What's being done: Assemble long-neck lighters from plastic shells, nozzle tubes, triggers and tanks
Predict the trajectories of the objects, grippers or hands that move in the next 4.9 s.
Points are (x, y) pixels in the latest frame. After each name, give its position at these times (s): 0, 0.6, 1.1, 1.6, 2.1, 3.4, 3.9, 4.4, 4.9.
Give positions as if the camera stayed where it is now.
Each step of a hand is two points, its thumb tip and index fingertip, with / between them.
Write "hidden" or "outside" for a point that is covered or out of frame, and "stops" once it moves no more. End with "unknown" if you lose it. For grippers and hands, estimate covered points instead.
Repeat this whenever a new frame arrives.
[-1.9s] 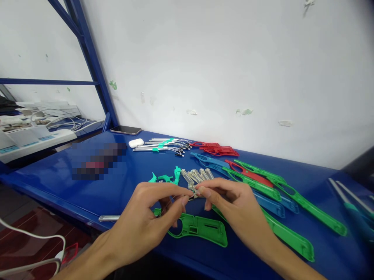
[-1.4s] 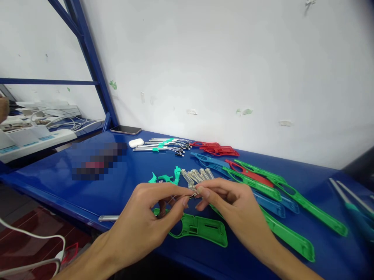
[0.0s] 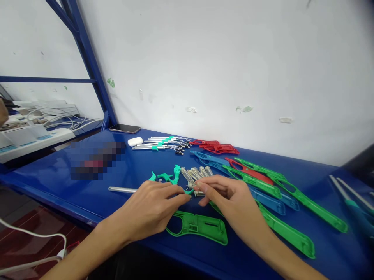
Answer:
left hand: (178, 197)/(190, 201) (186, 192)/(192, 194) (188, 192)/(193, 194) (187, 192)/(192, 194) (184, 191)/(190, 192) (185, 194)/(190, 197) (186, 194)/(192, 196) (187, 194)/(192, 191) (189, 195)/(192, 194)
right hand: (196, 183)/(193, 187) (196, 187)/(193, 192) (196, 185)/(193, 190) (194, 187)/(192, 187) (194, 193)/(192, 190) (192, 194)/(194, 195) (191, 194)/(192, 190) (192, 191)/(192, 193) (191, 192)/(193, 195)

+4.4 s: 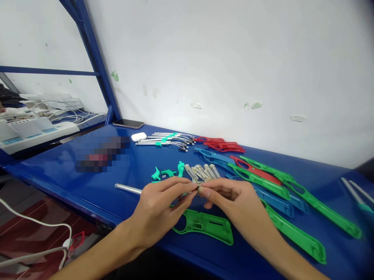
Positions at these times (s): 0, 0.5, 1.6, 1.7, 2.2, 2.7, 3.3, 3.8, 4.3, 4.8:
right hand: (198, 188)/(197, 190) (197, 189)/(199, 192) (199, 186)/(203, 198) (200, 185)/(202, 197) (199, 190)/(202, 191) (200, 187)/(202, 193) (192, 201)/(186, 204) (191, 199)/(186, 206) (198, 188)/(199, 191) (200, 183)/(197, 185)

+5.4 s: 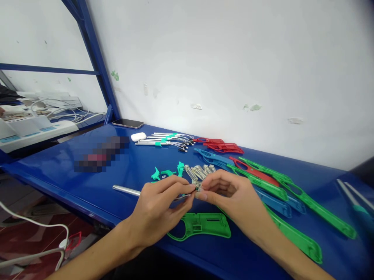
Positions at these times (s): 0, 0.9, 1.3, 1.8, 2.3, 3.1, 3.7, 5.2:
left hand: (191, 191)/(195, 192) (195, 193)/(195, 195) (196, 195)/(196, 197) (198, 198)/(198, 198) (196, 193)/(200, 192) stops
right hand: (194, 196)/(202, 189) (194, 195)/(200, 189) (193, 195)/(200, 196) (194, 194)/(202, 198) (197, 188)/(198, 194) (200, 184)/(196, 191) (200, 184)/(197, 193) (197, 189)/(193, 189)

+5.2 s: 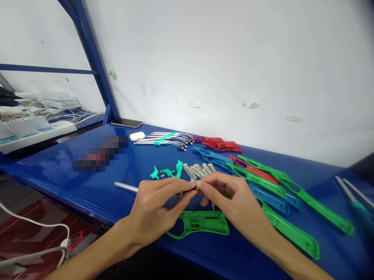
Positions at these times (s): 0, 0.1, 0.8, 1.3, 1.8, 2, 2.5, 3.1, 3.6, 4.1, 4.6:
left hand: (194, 190)/(197, 188) (193, 189)/(197, 189) (194, 192)/(198, 191) (194, 192)/(199, 192) (195, 192)/(202, 194) (196, 193)/(201, 195) (193, 193)/(202, 197) (191, 192)/(200, 196) stops
right hand: (195, 187)/(191, 188) (195, 187)/(191, 187) (198, 184)/(191, 189) (199, 184)/(191, 190) (198, 185)/(191, 191) (197, 186)/(190, 193) (198, 184)/(191, 193) (200, 181)/(193, 189) (200, 183)/(196, 192) stops

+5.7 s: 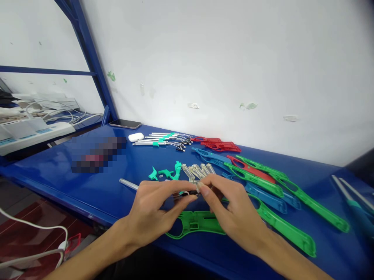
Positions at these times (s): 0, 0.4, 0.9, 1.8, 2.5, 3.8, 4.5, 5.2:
metal nozzle tube with wires: (132, 186) (132, 186) (132, 185) (133, 186) (134, 186) (134, 185) (133, 184) (157, 193)
left hand: (195, 195)/(196, 189) (195, 195)/(200, 192) (193, 195)/(201, 194) (193, 196)/(200, 194) (193, 197)/(199, 195) (191, 198)/(201, 197) (192, 196)/(202, 192) (163, 199)/(169, 198)
right hand: (199, 185)/(198, 201) (200, 188)/(202, 205) (199, 190)/(200, 205) (201, 189)/(203, 206) (200, 190)/(201, 206) (197, 189)/(205, 209) (197, 186)/(202, 205) (199, 182)/(204, 200)

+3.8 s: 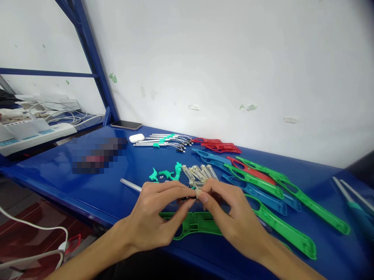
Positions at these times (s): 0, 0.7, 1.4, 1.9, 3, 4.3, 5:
metal nozzle tube with wires: (134, 186) (133, 185) (157, 194) (159, 190) (159, 190) (133, 220) (129, 218)
green plastic lighter shell: (195, 224) (195, 224) (195, 224) (195, 224) (195, 224) (185, 226) (183, 223)
left hand: (191, 199)/(200, 198) (192, 197)/(202, 193) (163, 200)/(169, 199) (166, 193)/(168, 194) (179, 198)/(185, 191) (147, 220)/(156, 220) (135, 220)/(157, 216)
right hand: (197, 190)/(204, 210) (197, 187)/(202, 207) (199, 184)/(204, 201) (204, 180)/(200, 181) (197, 195)/(195, 199) (174, 221)/(162, 222) (181, 218)/(159, 223)

